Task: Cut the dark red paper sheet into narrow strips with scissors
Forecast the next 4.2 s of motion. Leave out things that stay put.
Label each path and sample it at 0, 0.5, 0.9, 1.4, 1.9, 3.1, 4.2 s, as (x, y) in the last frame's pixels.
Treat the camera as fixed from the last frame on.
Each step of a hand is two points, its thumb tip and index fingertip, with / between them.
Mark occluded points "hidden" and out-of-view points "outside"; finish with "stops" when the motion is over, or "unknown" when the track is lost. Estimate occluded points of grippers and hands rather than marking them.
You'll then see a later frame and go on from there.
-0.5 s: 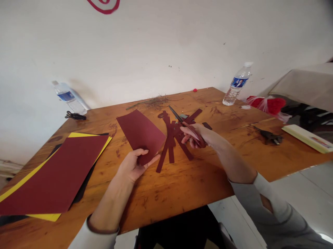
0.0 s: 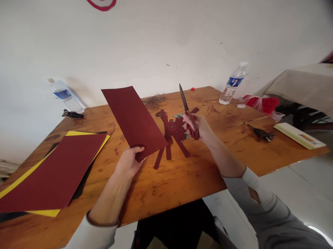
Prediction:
dark red paper sheet: (134, 120) (129, 120) (130, 120) (130, 122) (131, 123) (133, 123) (145, 121)
scissors with red-brown handles: (187, 113) (188, 111) (187, 111) (187, 112) (187, 112) (186, 112) (170, 128)
left hand: (145, 149)/(141, 141) (142, 146)/(138, 136) (143, 147)/(138, 137) (143, 147)/(139, 138) (143, 147)/(139, 139) (143, 148)/(140, 140) (148, 142)/(150, 134)
right hand: (181, 115)/(184, 122) (181, 112)/(184, 121) (180, 114)/(184, 121) (180, 114)/(183, 121) (179, 114)/(183, 121) (179, 114)/(184, 122) (161, 138)/(169, 136)

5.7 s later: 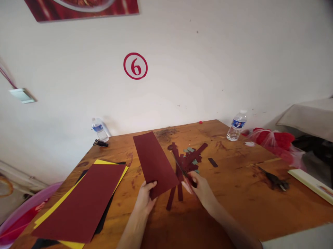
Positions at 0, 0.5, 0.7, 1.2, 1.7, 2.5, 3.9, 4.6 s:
dark red paper sheet: (155, 163) (146, 165) (140, 168) (149, 166) (160, 169) (161, 170) stops
scissors with red-brown handles: (184, 174) (204, 228) (208, 242) (205, 244) (211, 243) (211, 243) (212, 240) (212, 240)
left hand: (159, 182)/(154, 176) (153, 197)/(148, 184) (151, 203)/(145, 189) (161, 205)/(155, 191) (169, 208)/(160, 193) (170, 207)/(162, 195) (172, 210)/(164, 196) (172, 210)/(165, 198)
right hand: (181, 182)/(189, 185) outside/(198, 243) outside outside outside outside outside outside

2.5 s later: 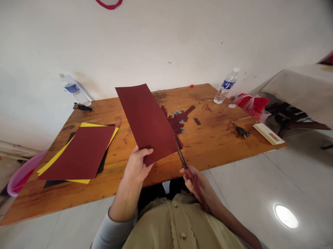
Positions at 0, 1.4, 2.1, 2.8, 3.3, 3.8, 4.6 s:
dark red paper sheet: (147, 122) (148, 122) (148, 123) (150, 119) (151, 118) stops
scissors with red-brown handles: (186, 168) (186, 167) (187, 167) (184, 164) (183, 163) (182, 159) (182, 159)
left hand: (156, 149)/(149, 142) (157, 150)/(151, 142) (157, 150)/(151, 143) (157, 144)/(152, 137) (157, 144)/(151, 137) (157, 138)/(152, 131) (158, 137)/(153, 132)
right hand: (181, 180)/(182, 175) (182, 182)/(186, 179) (183, 182)/(184, 177) (180, 172)/(179, 171) (179, 170)/(178, 169) (178, 168)/(178, 167) (179, 163)/(178, 167)

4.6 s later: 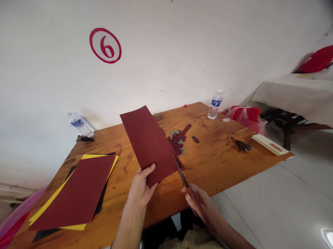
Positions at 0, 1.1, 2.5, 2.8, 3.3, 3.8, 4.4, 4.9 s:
dark red paper sheet: (149, 144) (147, 144) (144, 143) (144, 142) (145, 144) (145, 143) (145, 138) (141, 129)
scissors with red-brown handles: (187, 186) (189, 192) (189, 189) (189, 190) (188, 191) (188, 190) (183, 179) (173, 160)
left hand: (158, 164)/(152, 159) (157, 170)/(151, 160) (155, 170)/(150, 160) (155, 170)/(150, 159) (155, 170)/(150, 158) (154, 170)/(149, 159) (153, 159)/(150, 150) (148, 145)/(146, 140)
right hand: (183, 191)/(184, 196) (185, 201)/(186, 202) (185, 200)/(187, 201) (185, 202)/(184, 199) (185, 200)/(185, 200) (184, 200)/(184, 201) (178, 186)/(179, 189) (169, 163)/(170, 170)

